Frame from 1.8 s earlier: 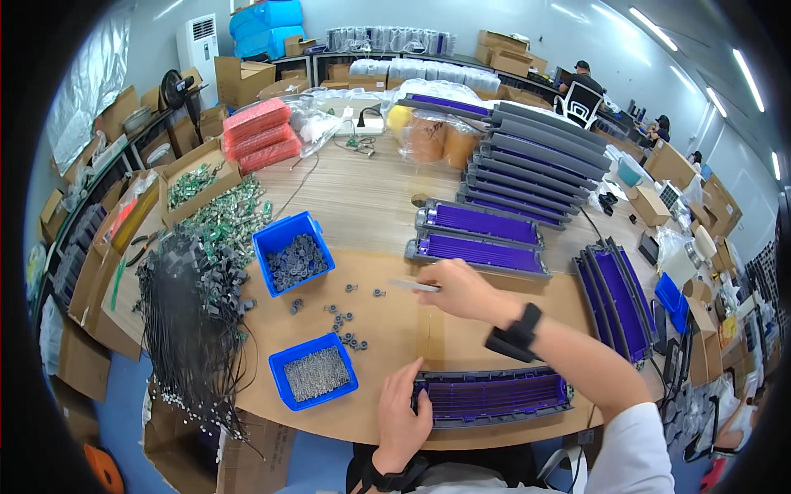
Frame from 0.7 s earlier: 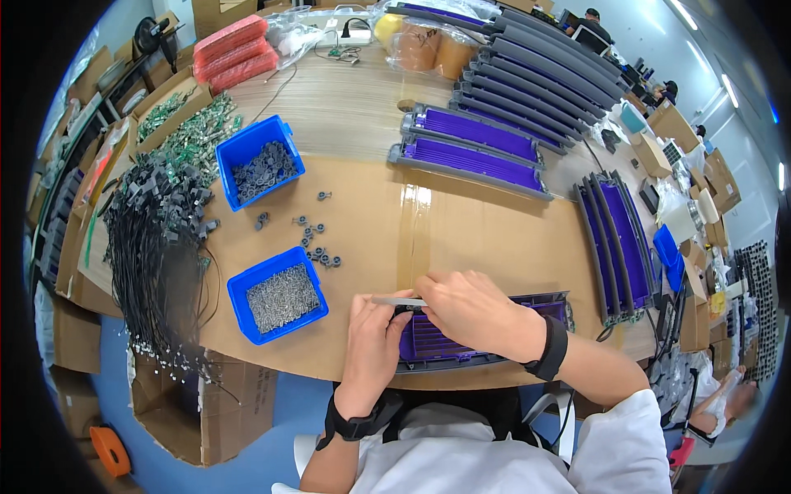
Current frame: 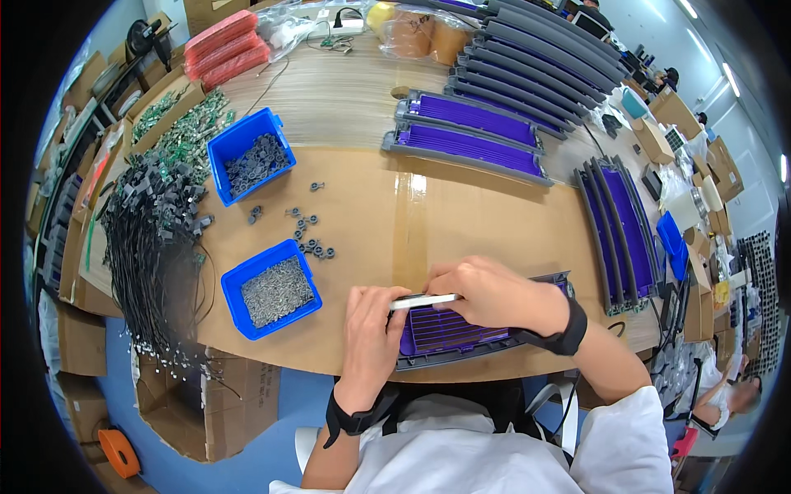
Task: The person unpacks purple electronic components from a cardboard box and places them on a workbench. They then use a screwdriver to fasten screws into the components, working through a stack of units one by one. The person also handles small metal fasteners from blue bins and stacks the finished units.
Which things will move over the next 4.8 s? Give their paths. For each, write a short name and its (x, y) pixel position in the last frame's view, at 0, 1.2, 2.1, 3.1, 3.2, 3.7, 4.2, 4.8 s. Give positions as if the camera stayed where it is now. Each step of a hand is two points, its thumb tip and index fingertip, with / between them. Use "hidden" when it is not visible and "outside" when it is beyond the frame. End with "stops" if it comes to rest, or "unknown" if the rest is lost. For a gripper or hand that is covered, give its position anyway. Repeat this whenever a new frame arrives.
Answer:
metal tweezers: (424, 300) (469, 286) (632, 183) (498, 246) (504, 273) (381, 251) (309, 247) (316, 251)
purple and grey grille housing: (480, 324) (473, 322) (636, 228) stops
purple and grey grille housing: (470, 152) (470, 152) (470, 152) (464, 224) (467, 256) (468, 317) (479, 310) (475, 315)
purple and grey grille housing: (470, 120) (470, 120) (470, 120) (485, 181) (481, 202) (478, 231) stops
left hand: (402, 308)/(404, 293) (403, 307)/(402, 292) (384, 304)/(381, 285) (379, 302)/(369, 278) (382, 301)/(370, 275) (413, 331)/(421, 290) (409, 316)/(393, 294) (407, 315)/(388, 294)
right hand: (445, 302)/(430, 297) (487, 302)/(468, 283) (627, 201)/(636, 196) (508, 269)/(506, 223) (515, 296)/(512, 247) (400, 264)/(395, 247) (337, 249)/(329, 239) (352, 261)/(345, 252)

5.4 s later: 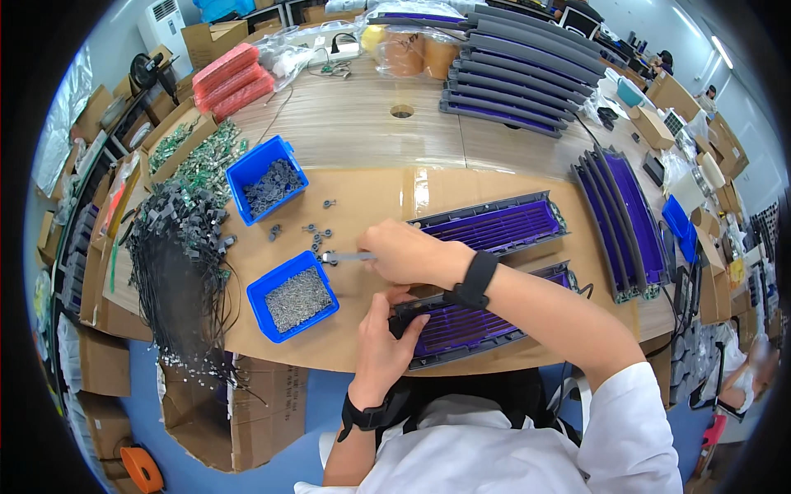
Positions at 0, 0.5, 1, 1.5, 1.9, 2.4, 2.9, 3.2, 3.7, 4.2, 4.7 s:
metal tweezers: (351, 257) (428, 288) (415, 307) (443, 316) (444, 303) (443, 305) (491, 281) (552, 278) (690, 216) (643, 198) (654, 216)
purple and grey grille housing: (480, 321) (483, 320) (487, 323) (486, 322) (490, 320) (491, 320) (487, 319) (534, 297) (671, 226) (638, 207) (638, 214)
left hand: (422, 317)/(406, 291) (412, 316)/(412, 291) (420, 315)/(419, 301) (421, 314)/(417, 303) (419, 315)/(419, 303) (419, 317)/(419, 305) (414, 310)/(412, 294) (395, 296)/(394, 269) (427, 308)/(435, 269) (423, 309)/(426, 274) (571, 300)/(576, 257)
right hand: (374, 264)/(378, 260) (438, 301)/(439, 287) (441, 303)/(438, 296) (466, 309)/(449, 301) (484, 302)/(462, 293) (487, 308)/(466, 299) (508, 303)/(493, 270) (561, 292)/(565, 271) (683, 231)/(687, 225) (645, 205)/(644, 207) (657, 221)/(645, 206)

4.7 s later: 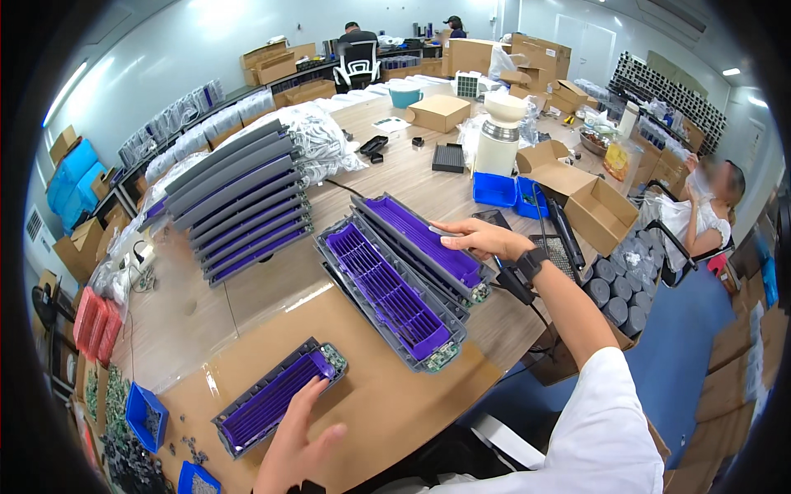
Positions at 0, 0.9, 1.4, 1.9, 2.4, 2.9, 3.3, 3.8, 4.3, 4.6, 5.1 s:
metal tweezers: (442, 232) hidden hidden hidden hidden hidden hidden (456, 206) (309, 414) (333, 426) (298, 148)
purple and grey grille housing: (387, 291) (377, 274) (365, 266) (359, 253) (362, 248) (364, 247) (364, 247) (372, 234) stops
purple and grey grille housing: (424, 245) (420, 252) (412, 243) (406, 236) (411, 232) (416, 231) (412, 230) (418, 217) stops
purple and grey grille housing: (278, 398) (278, 398) (278, 398) (278, 398) (278, 398) (278, 398) (278, 398) (278, 398) (279, 401) (300, 421) (313, 420)
stack of purple and grey housings: (393, 296) (393, 281) (386, 271) (380, 260) (384, 252) (387, 252) (386, 252) (376, 255) stops
left hand: (340, 426)/(327, 383) (393, 307)/(348, 301) (383, 303)/(358, 279) (377, 286)/(358, 264) (379, 275)/(354, 256) (383, 275)/(360, 263) (390, 274)/(363, 262) (343, 363)/(310, 325) (274, 464)/(251, 443) (274, 491)/(254, 466) (196, 466)/(182, 443)
right hand: (441, 241)/(432, 226) (436, 252)/(430, 248) (431, 258)/(421, 241) (429, 252)/(416, 227) (428, 244)/(420, 219) (431, 242)/(423, 223) (434, 249)/(423, 219) (449, 215)/(461, 201) (328, 406)/(305, 399) (346, 423)/(329, 417) (283, 175)/(286, 172)

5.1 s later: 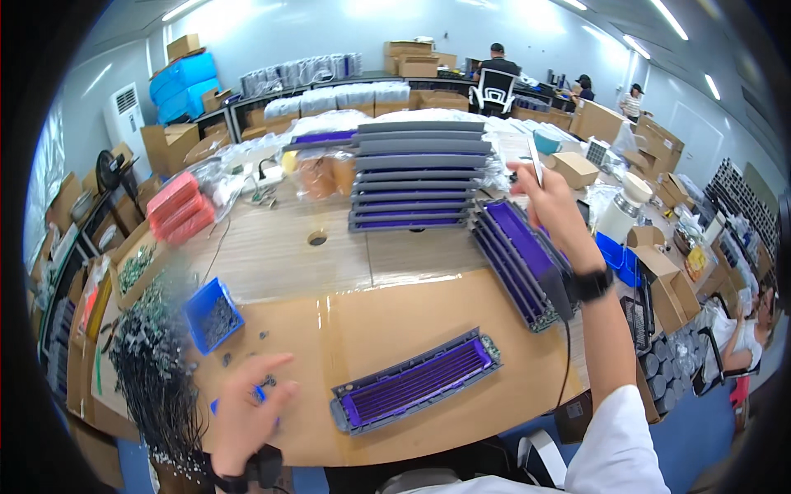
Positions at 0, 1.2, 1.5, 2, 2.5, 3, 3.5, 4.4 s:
metal tweezers: (535, 161) (486, 171) (468, 195) (471, 213) (475, 231) (471, 266) (426, 344) (408, 369)
purple and grey grille housing: (418, 382) (418, 382) (418, 382) (418, 382) (418, 382) (418, 382) (418, 382) (392, 434)
batch of nested purple and grey housings: (421, 146) (407, 158) (388, 169) (369, 223) (371, 262) (379, 288) (380, 295) (380, 295)
purple and grey grille housing: hidden hidden (393, 139) (369, 199) (369, 252) (387, 316) (388, 330) (362, 390)
left hand: (293, 387)/(287, 358) (331, 136)/(339, 150) (297, 155)/(306, 165) (271, 221)/(283, 231) (296, 286)/(296, 268) (324, 346)/(300, 292) (353, 411)/(341, 370) (375, 467)/(365, 442)
right hand: (522, 174)/(511, 171) (478, 158)/(479, 138) (468, 177)/(470, 147) (451, 238)/(454, 203) (460, 263)/(452, 238) (480, 295)/(465, 273) (456, 343)/(438, 334) (436, 372)/(409, 364)

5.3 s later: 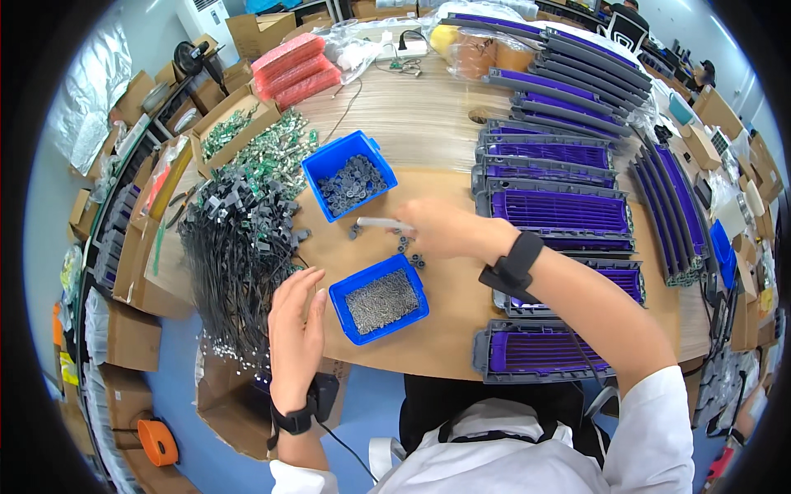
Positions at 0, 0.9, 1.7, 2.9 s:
metal tweezers: (383, 224) (403, 218) (538, 308) (509, 339)
purple and grey grille housing: (546, 351) (546, 351) (546, 351) (564, 343)
left hand: (327, 299)/(321, 278) (392, 348)/(367, 280) (443, 350)/(448, 329) (490, 330)/(495, 306)
right hand: (418, 236)/(395, 228) (425, 220)/(412, 217) (565, 318)/(546, 303) (530, 331)/(531, 327)

